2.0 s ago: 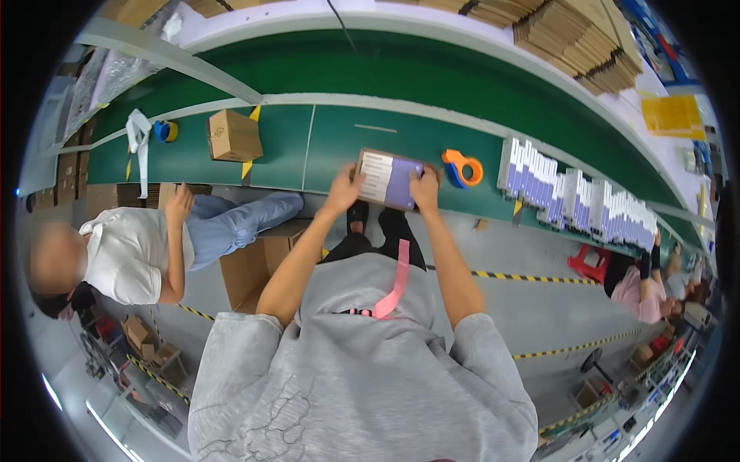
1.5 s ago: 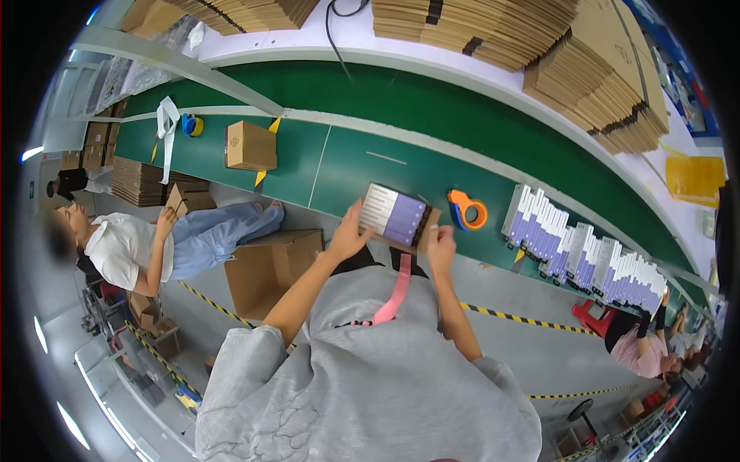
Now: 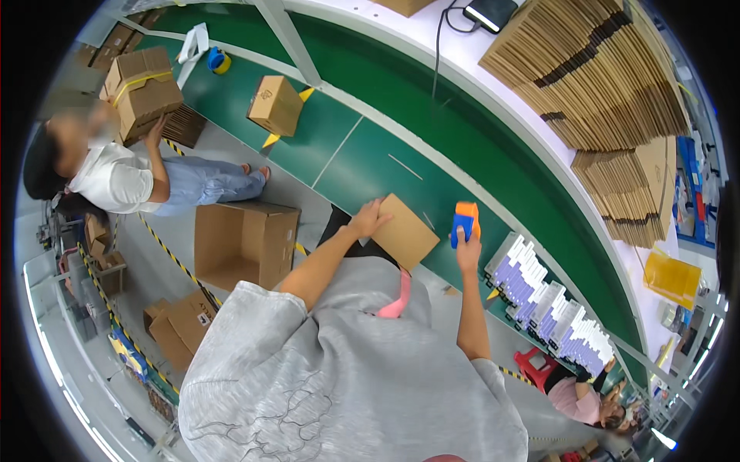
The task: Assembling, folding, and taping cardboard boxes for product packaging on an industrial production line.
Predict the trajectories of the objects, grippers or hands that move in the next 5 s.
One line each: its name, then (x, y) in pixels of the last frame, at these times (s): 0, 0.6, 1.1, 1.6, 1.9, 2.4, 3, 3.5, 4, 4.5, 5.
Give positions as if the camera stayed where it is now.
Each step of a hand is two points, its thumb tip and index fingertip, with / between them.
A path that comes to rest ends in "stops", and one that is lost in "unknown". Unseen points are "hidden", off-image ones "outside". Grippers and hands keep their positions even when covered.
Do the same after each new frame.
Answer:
small brown cardboard box: (404, 231) (394, 226) (397, 228) (397, 228) (399, 234) (404, 228) (416, 239) (411, 240) (413, 243) (407, 239) (377, 179)
orange and blue tape dispenser: (465, 223) (411, 247) (412, 243) (412, 243) (415, 247) (420, 240) (433, 257) (457, 295) (433, 277) (434, 282) (429, 272)
left hand: (391, 217)/(383, 197) (395, 226)/(395, 226) (398, 220)/(399, 223) (375, 205)/(377, 204) (377, 211)/(378, 207) (396, 211)/(392, 212) (413, 201)/(410, 200) (398, 198)/(394, 197) (401, 200)/(394, 201) (401, 269)/(433, 261) (391, 201)/(398, 158)
right hand: (457, 234)/(460, 240) (412, 255)/(417, 258) (414, 247)/(421, 255) (411, 242)/(421, 255) (413, 245)/(423, 253) (419, 239)/(428, 251) (433, 255)/(442, 269) (455, 294)/(463, 308) (424, 275)/(438, 286) (429, 282)/(435, 296) (427, 271)/(432, 277)

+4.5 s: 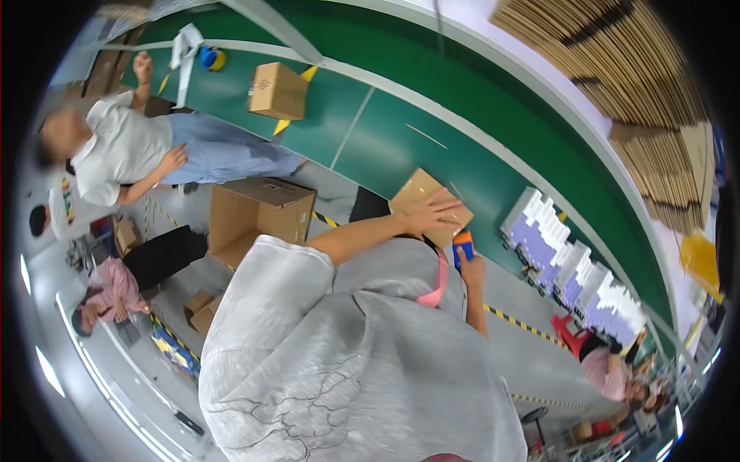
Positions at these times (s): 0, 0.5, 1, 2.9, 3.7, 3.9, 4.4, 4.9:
small brown cardboard box: (430, 207) (391, 148) (305, 119) stops
orange and blue tape dispenser: (464, 248) (457, 237) (453, 235) (490, 257) (510, 199) (509, 190) (515, 196) (491, 216)
small brown cardboard box: hidden hidden hidden (535, 243) (473, 196) (471, 192) (474, 193) (452, 189)
left hand: (428, 238)/(460, 227) (410, 168)/(410, 123) (409, 136)/(404, 136) (462, 227)/(479, 213) (441, 229)/(442, 210) (441, 225)/(438, 210) (437, 205)/(419, 210) (426, 172)/(418, 174)
right hand: (458, 248)/(466, 261) (456, 237)/(461, 243) (451, 238)/(454, 249) (495, 251)/(495, 243) (505, 191)/(515, 189) (502, 186)/(509, 183) (507, 192)/(509, 188) (475, 228)/(482, 219)

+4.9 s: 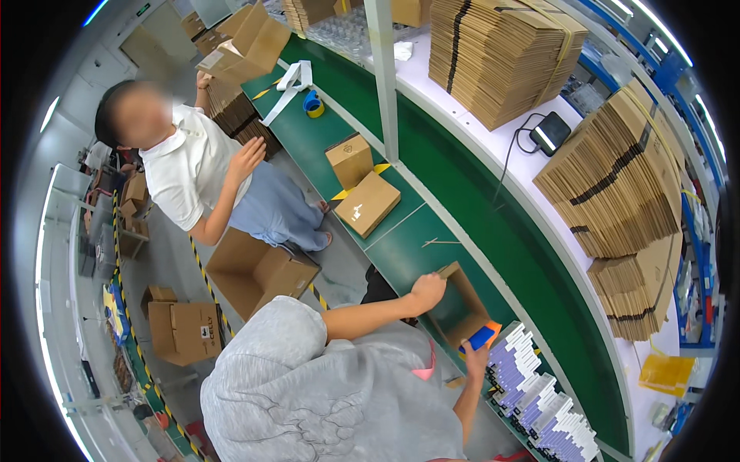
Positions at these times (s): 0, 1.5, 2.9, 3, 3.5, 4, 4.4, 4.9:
orange and blue tape dispenser: (481, 337) (486, 301) (451, 325) (450, 325) (446, 320) (448, 320) (447, 322) (456, 357)
small brown cardboard box: (458, 306) (443, 314) (446, 314) (446, 314) (446, 314) (444, 315) (445, 317) (452, 320)
left hand: (443, 286)/(436, 286) (445, 305)/(448, 281) (450, 299)/(449, 300) (449, 289)/(448, 290) (441, 280)/(439, 279) (447, 285)/(445, 291) (456, 286)/(452, 285) (460, 288)/(464, 283)
right hand: (465, 343)/(473, 338) (472, 299)/(481, 306) (451, 328)/(447, 337) (451, 326)/(446, 339) (447, 317)/(444, 336) (450, 318)/(446, 335) (449, 320)/(445, 337) (458, 354)/(454, 372)

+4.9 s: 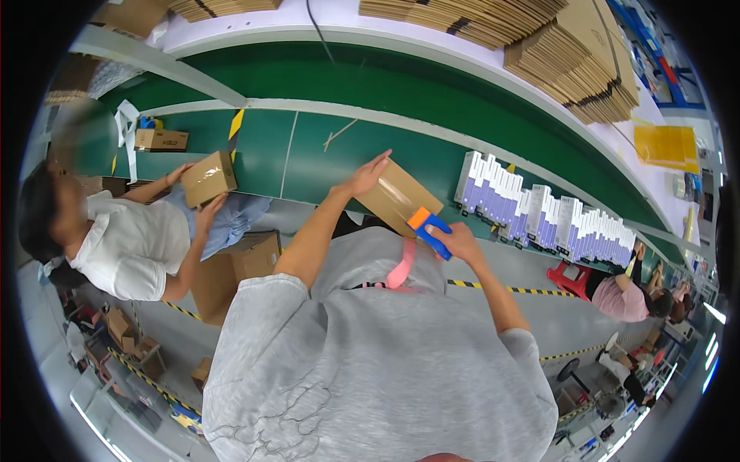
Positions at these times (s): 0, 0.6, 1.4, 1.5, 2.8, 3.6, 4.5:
orange and blue tape dispenser: (430, 230) (440, 238) (416, 218) (415, 219) (416, 155) stops
small brown cardboard box: (400, 199) (403, 197) (284, 158) (268, 157) (331, 187) (371, 188) (366, 182)
bunch of purple and white product boxes: (479, 181) (479, 181) (479, 181) (479, 181) (479, 181) (479, 178) (393, 188)
left hand: (386, 161)/(390, 152) (386, 158)/(388, 151) (300, 152)/(295, 141) (290, 149)/(286, 139) (353, 180)/(345, 181) (338, 168)/(333, 152) (356, 187)/(356, 169)
right hand: (430, 227)/(441, 243) (437, 236)/(454, 247) (414, 225)/(428, 226) (413, 225)/(427, 226) (434, 173)/(448, 161) (457, 185)/(495, 181) (401, 218)/(403, 167)

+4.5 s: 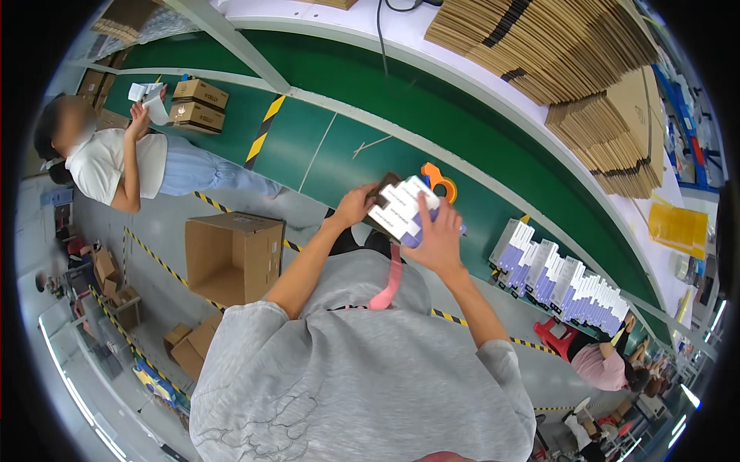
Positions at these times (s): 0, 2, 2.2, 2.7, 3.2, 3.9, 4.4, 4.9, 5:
small brown cardboard box: (385, 199) (398, 216) (404, 216) (396, 202) (390, 210) (389, 213) (383, 215) stops
bunch of purple and white product boxes: (410, 211) (401, 218) (409, 219) (394, 202) (387, 207) (386, 209) stops
left hand: (373, 201)/(377, 183) (375, 199)/(379, 188) (389, 194)/(387, 188) (379, 171)/(376, 170) (367, 181)/(362, 171) (373, 214)/(364, 198) (357, 205)/(350, 192) (352, 202)/(349, 205) (353, 202)/(349, 206)
right hand: (410, 242)/(425, 194) (414, 233)/(423, 222) (416, 232)/(429, 224) (396, 224)/(429, 215) (387, 229)/(409, 218) (393, 213)/(415, 205) (403, 235)/(404, 223) (400, 229)/(398, 217) (397, 233)/(402, 224)

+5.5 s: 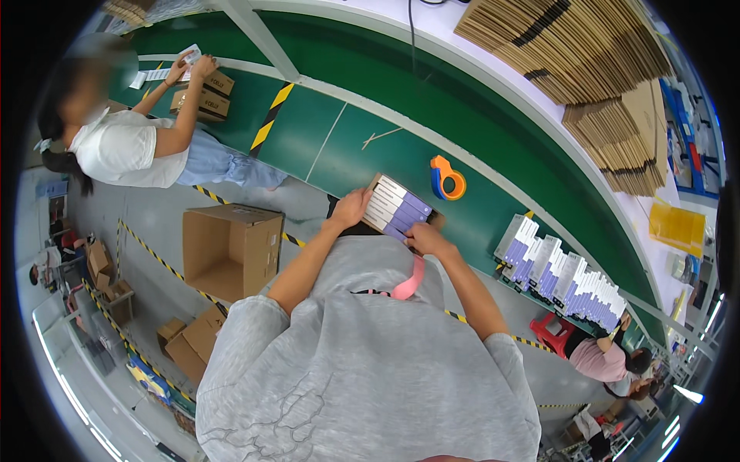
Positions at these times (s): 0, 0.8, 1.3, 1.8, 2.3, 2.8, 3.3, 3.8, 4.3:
orange and blue tape dispenser: (447, 179) (447, 179) (447, 179) (447, 179) (446, 178) (435, 201) (433, 210) stops
small brown cardboard box: (399, 211) (403, 212) (396, 208) (302, 133) (348, 104) stops
bunch of purple and white product boxes: (397, 210) (401, 211) (395, 207) (299, 130) (324, 115) stops
left hand: (369, 192)/(364, 194) (374, 192)/(369, 192) (353, 191)/(348, 192) (279, 169)/(284, 165) (432, 113)/(436, 122) (636, 133)/(635, 97) (641, 142)/(628, 101) (636, 144)/(621, 107) (659, 173)/(652, 165)
right hand: (406, 243)/(405, 237) (408, 234)/(409, 222) (451, 222)/(440, 231) (427, 221)/(422, 225) (433, 193)/(443, 185) (418, 202)/(433, 201) (417, 212)/(432, 209) stops

